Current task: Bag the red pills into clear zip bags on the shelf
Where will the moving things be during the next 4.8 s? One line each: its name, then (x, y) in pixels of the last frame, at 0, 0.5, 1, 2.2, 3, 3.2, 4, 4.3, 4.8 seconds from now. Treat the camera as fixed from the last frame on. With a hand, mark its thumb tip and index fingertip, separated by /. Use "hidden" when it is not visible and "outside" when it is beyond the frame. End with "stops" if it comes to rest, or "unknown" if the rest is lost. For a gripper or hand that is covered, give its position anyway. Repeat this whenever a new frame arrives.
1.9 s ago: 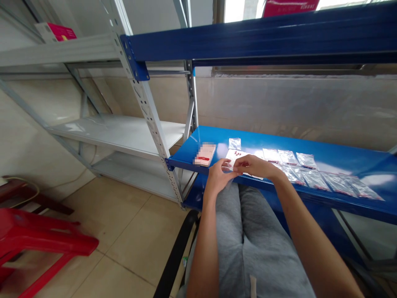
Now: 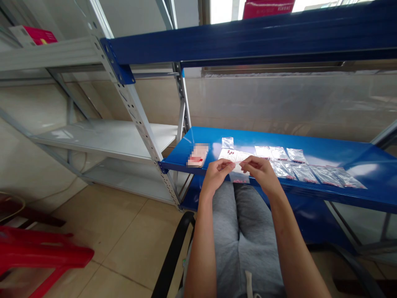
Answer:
clear zip bag: (239, 174) (238, 177) (237, 180) (318, 151) (320, 153) (324, 150) (311, 154) stops
clear zip bag: (228, 143) (228, 143) (228, 143) (228, 143) (228, 143) (228, 143) (228, 142) (227, 142) (239, 136)
left hand: (235, 164)/(234, 165) (236, 166)/(235, 167) (238, 167)/(237, 169) (297, 154)/(296, 155) unknown
right hand: (240, 163)/(243, 168) (237, 166)/(238, 170) (238, 169)/(236, 175) (307, 160)/(309, 161) (318, 160)/(319, 159) (315, 158)/(317, 159) (236, 147)/(232, 143) (232, 147)/(228, 145) (240, 141)/(246, 136)

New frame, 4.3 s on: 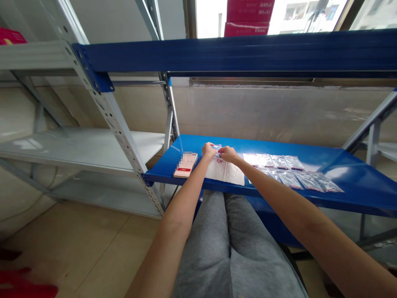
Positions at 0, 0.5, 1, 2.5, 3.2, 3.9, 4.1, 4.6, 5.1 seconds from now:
clear zip bag: (216, 151) (227, 145) (220, 178) (224, 182) (228, 182) (226, 179) (227, 179) (224, 177) (213, 174)
left hand: (217, 152)/(215, 146) (221, 155)/(220, 148) (221, 173)/(223, 174) (229, 185)/(224, 172) (235, 181)/(230, 169) (234, 181)/(227, 165) (239, 184)/(228, 165) (230, 179)/(224, 163) (219, 176)/(212, 166)
right hand: (221, 156)/(217, 154) (227, 150)/(233, 145) (223, 179)/(226, 161) (233, 169)/(227, 181) (231, 175)/(228, 182) (233, 171)/(229, 178) (231, 173)/(228, 180) (228, 177)/(227, 181) (226, 163)/(224, 161)

